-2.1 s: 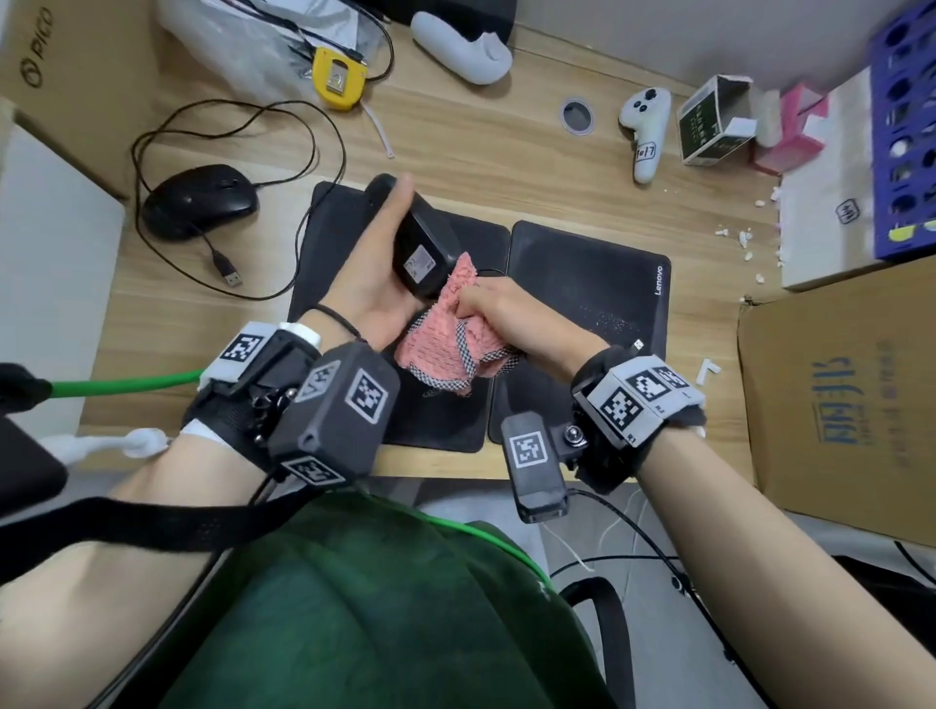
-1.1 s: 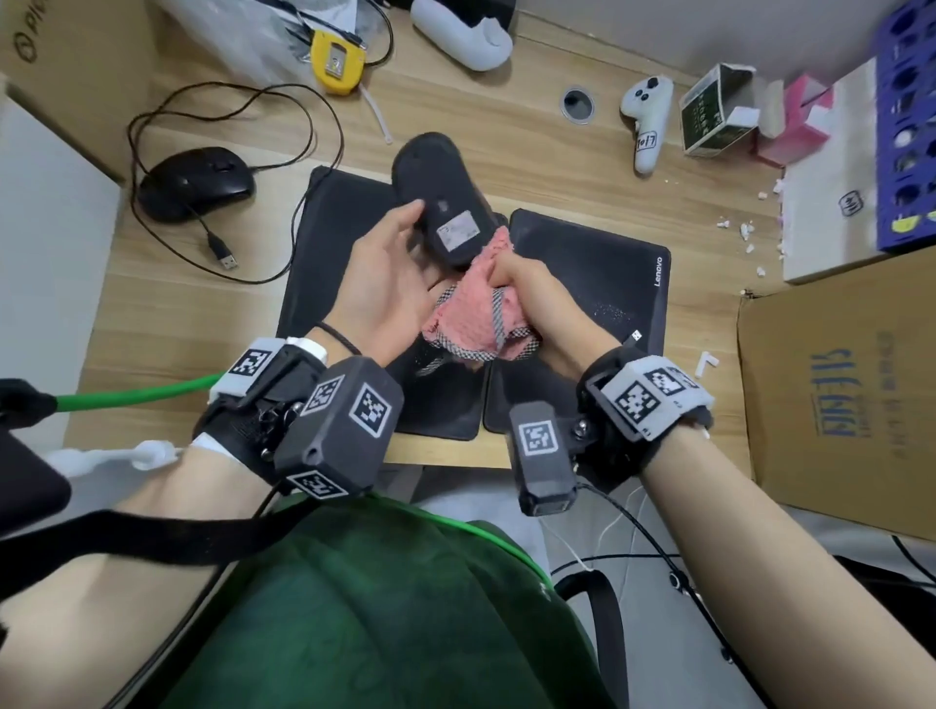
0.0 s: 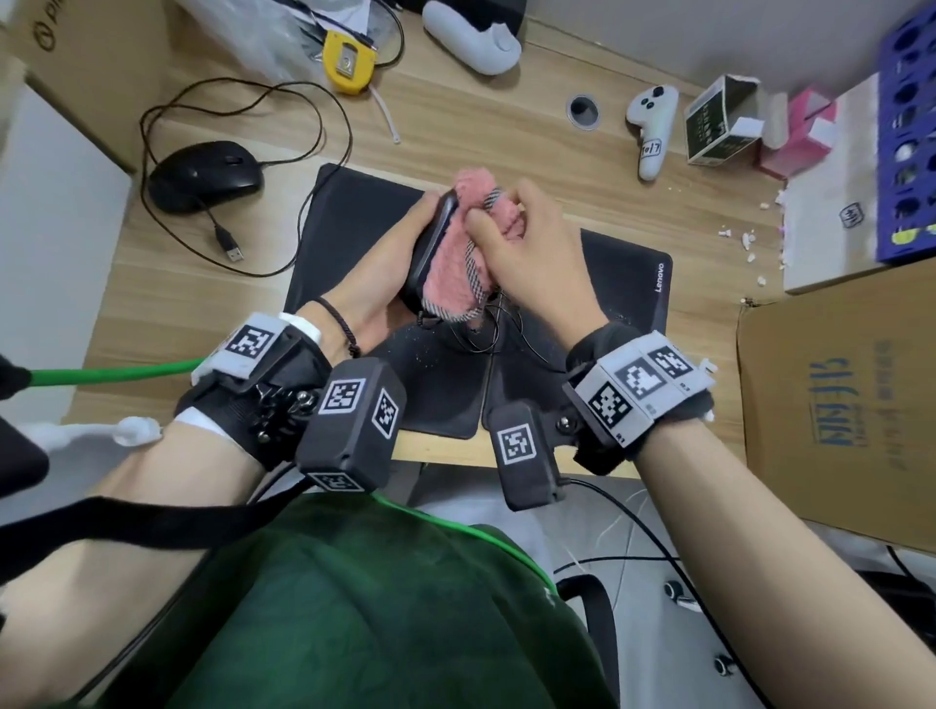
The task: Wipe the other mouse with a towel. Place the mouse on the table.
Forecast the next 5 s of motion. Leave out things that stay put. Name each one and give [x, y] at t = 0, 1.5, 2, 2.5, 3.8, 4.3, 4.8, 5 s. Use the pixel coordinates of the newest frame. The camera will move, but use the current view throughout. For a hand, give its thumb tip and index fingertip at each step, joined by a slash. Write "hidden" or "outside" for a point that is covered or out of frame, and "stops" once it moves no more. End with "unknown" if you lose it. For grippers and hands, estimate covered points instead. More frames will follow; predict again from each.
black wired mouse: [429, 251] [404, 175] [328, 174] [224, 136] [143, 241] [177, 269] stops
pink towel with checkered trim: [465, 251] [439, 299] [457, 307] [394, 311] [413, 318] [384, 291] [398, 295] [439, 304]
left hand: [441, 193]/[488, 225] [353, 170]/[438, 191] [271, 169]/[339, 166] [255, 165]/[284, 160] [145, 253]/[225, 235] [319, 250]/[366, 261] [301, 228]/[314, 226] [277, 231]/[284, 214]
right hand: [468, 211]/[497, 225] [424, 273]/[434, 296] [447, 279]/[467, 295] [373, 286]/[387, 294] [402, 296]/[413, 308] [364, 263]/[369, 278] [386, 272]/[393, 283] [432, 281]/[446, 291]

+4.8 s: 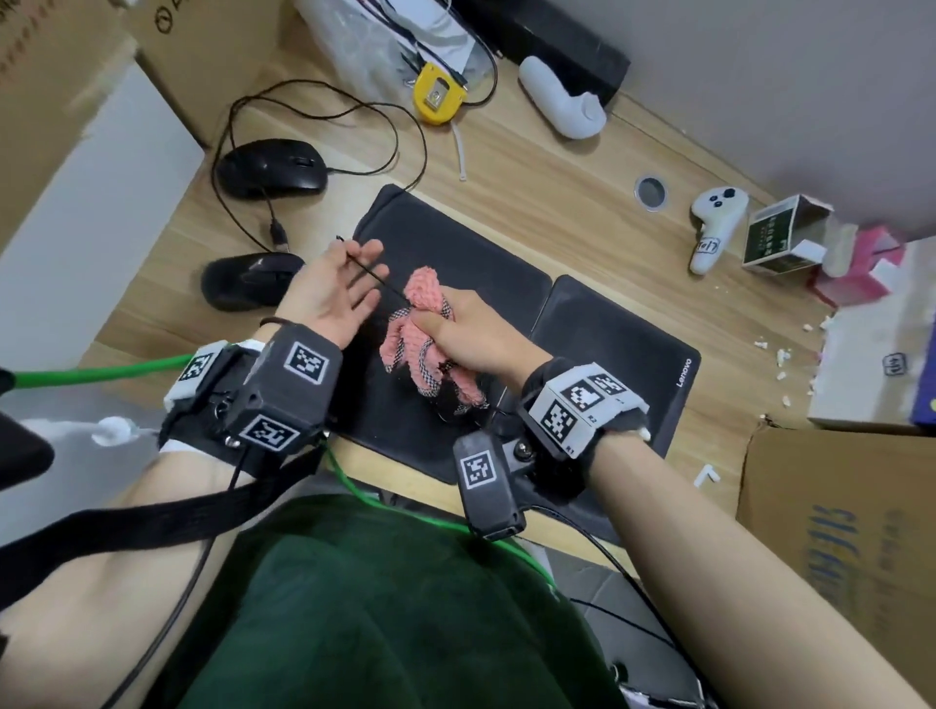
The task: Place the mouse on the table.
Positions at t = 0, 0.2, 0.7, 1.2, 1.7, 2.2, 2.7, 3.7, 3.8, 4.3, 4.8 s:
pink towel with checkered trim: [421, 336] [459, 355] [502, 382] [418, 323] [434, 337] [490, 358] [427, 312] [436, 314] [433, 321] [455, 359] [487, 363]
left hand: [347, 245]/[359, 249] [324, 240]/[335, 228] [261, 193]/[282, 182] [402, 235]/[450, 241] [335, 192]/[344, 191] [311, 172]/[347, 186] [386, 209]/[440, 218] [426, 239]/[466, 254] [415, 240]/[446, 255] [344, 210]/[362, 210] [271, 178]/[313, 181]
right hand: [416, 311]/[419, 325] [458, 330]/[469, 345] [506, 352]/[513, 370] [410, 291]/[402, 290] [429, 305]/[431, 318] [495, 329]/[493, 339] [418, 284]/[414, 293] [433, 288]/[424, 280] [432, 296]/[420, 282] [447, 327]/[451, 340] [484, 337]/[487, 349]

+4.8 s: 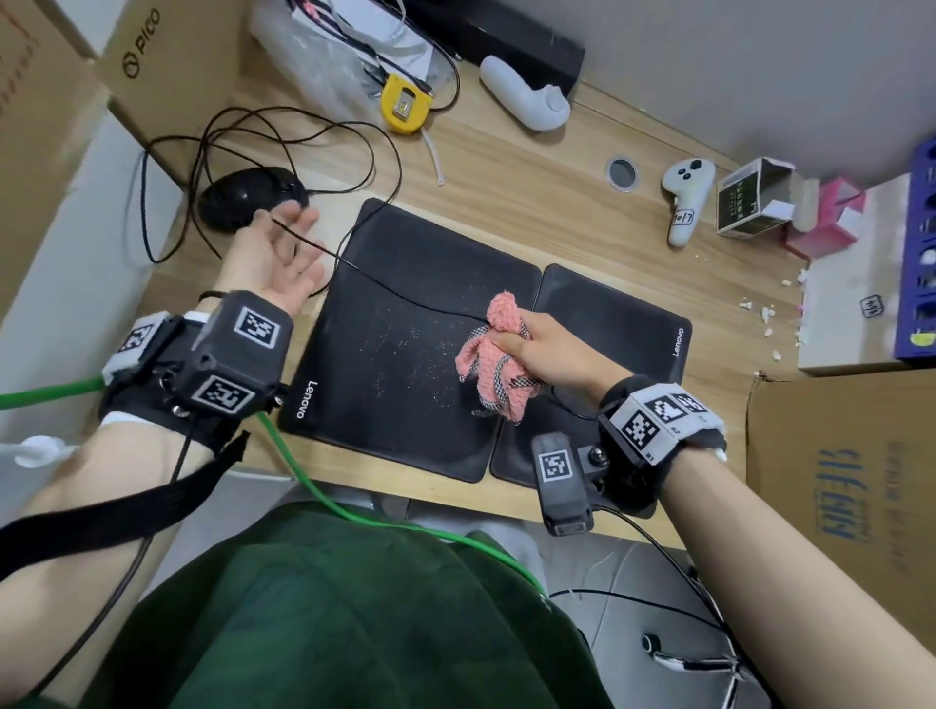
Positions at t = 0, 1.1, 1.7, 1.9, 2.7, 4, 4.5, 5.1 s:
pink towel with checkered trim: [496, 361] [496, 351] [444, 316] [460, 323] [474, 345] [475, 330] [491, 306] [490, 285]
left hand: [260, 209]/[303, 207] [248, 192]/[298, 221] [436, 270]/[467, 281] [436, 259]/[471, 260] [349, 202]/[384, 206] [465, 280]/[465, 291] [480, 245]/[475, 264] [452, 215]/[454, 232]
right hand: [490, 336]/[494, 348] [489, 324]/[490, 338] [435, 291]/[423, 287] [457, 296]/[440, 282] [470, 321]/[473, 333] [470, 301]/[460, 308] [484, 280]/[482, 284] [502, 265]/[489, 264]

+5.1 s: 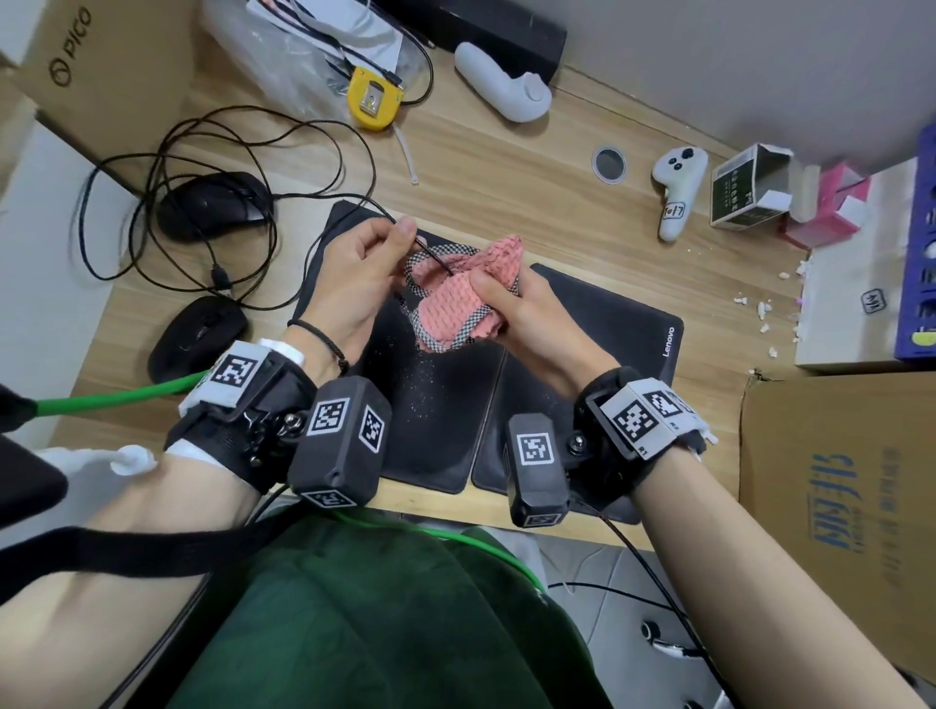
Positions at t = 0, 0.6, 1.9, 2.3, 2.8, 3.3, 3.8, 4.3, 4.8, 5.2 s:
pink towel with checkered trim: [459, 295] [430, 297] [426, 325] [433, 337] [432, 332] [448, 340] [453, 331] [435, 340] [456, 331] [471, 298]
left hand: [415, 223]/[417, 241] [420, 224]/[418, 209] [424, 263]/[415, 251] [424, 254]/[414, 245] [432, 284]/[411, 274] [435, 262]/[409, 256] [432, 260]/[410, 259] [442, 274]/[420, 268] [436, 254]/[412, 247] [437, 242]/[414, 238]
right hand: [470, 274]/[459, 272] [431, 280]/[425, 277] [413, 300]/[412, 307] [417, 306]/[417, 327] [421, 307]/[419, 317] [433, 305]/[437, 332] [449, 315]/[443, 312] [448, 302]/[415, 310] [435, 296]/[440, 326] [491, 266]/[460, 277]

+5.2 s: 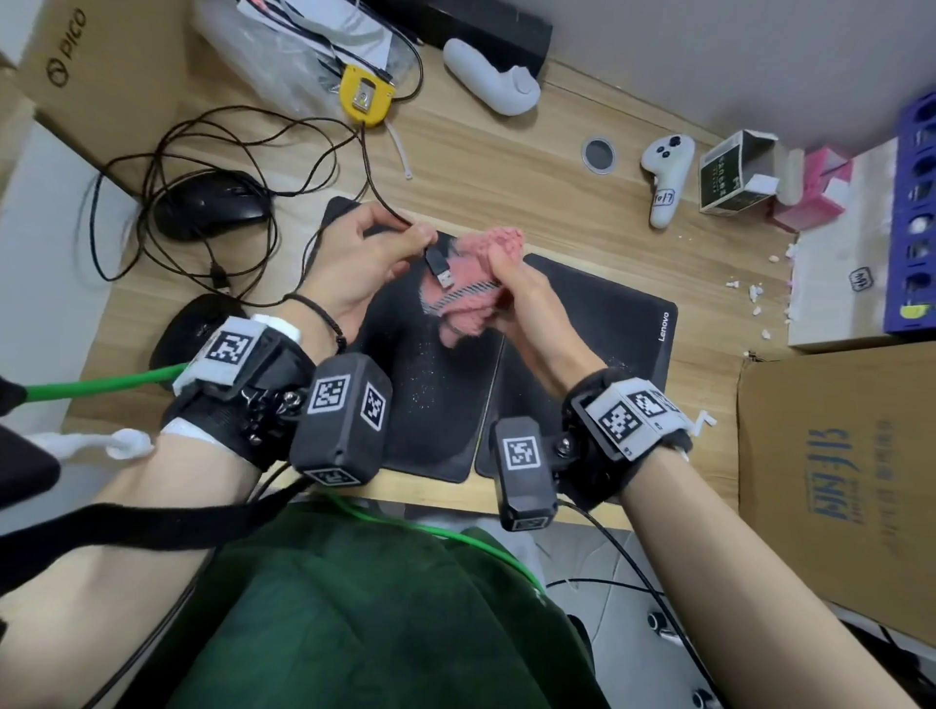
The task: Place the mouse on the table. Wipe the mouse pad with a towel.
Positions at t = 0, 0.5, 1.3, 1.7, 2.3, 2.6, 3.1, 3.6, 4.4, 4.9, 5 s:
pink towel with checkered trim: [468, 284] [441, 309] [448, 332] [443, 331] [488, 357] [517, 370] [540, 322] [403, 256] [396, 271] [481, 269] [454, 254]
left hand: [433, 229]/[411, 226] [414, 230]/[391, 230] [272, 254]/[279, 252] [180, 232]/[208, 245] [319, 271]/[322, 277] [326, 290]/[272, 302] [340, 315]/[341, 309] [288, 353]/[297, 320] [298, 334]/[308, 312] [312, 337]/[316, 309] [309, 342]/[313, 314]
right hand: [487, 251]/[456, 264] [413, 271]/[419, 312] [440, 283]/[426, 311] [434, 282]/[415, 311] [484, 323]/[492, 319] [519, 334]/[514, 339] [540, 299]/[539, 299] [360, 306]/[380, 263] [367, 321]/[373, 275] [438, 309]/[465, 267] [405, 295]/[437, 254]

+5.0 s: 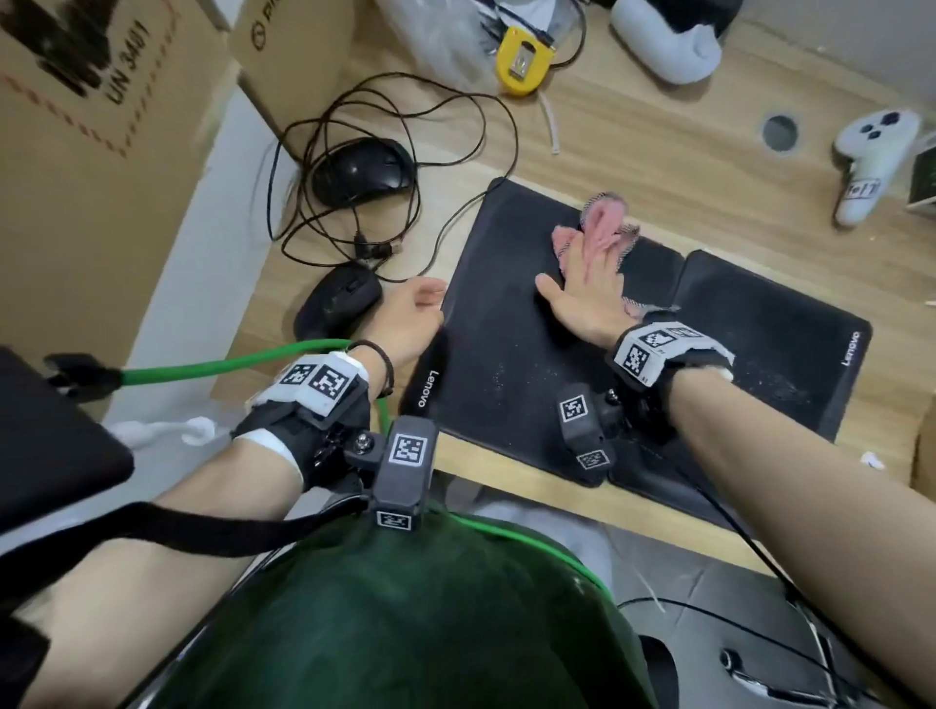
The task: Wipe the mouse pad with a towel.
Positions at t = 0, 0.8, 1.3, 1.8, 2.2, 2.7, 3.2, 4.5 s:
pink towel with checkered trim: [598, 240] [521, 248] [645, 262] [495, 363] [549, 260] [530, 259] [535, 295] [623, 273]
left hand: [439, 317]/[444, 289] [422, 336]/[435, 310] [419, 342]/[429, 315] [410, 383]/[400, 358] [376, 432]/[341, 438] [333, 396]/[331, 430] [342, 395]/[334, 426] [427, 391]/[393, 423]
right hand: [540, 279]/[577, 238] [488, 300]/[506, 252] [600, 299]/[629, 263] [510, 406]/[483, 372] [534, 310]/[527, 269] [542, 306]/[520, 271] [556, 339]/[525, 306] [619, 322]/[599, 281]

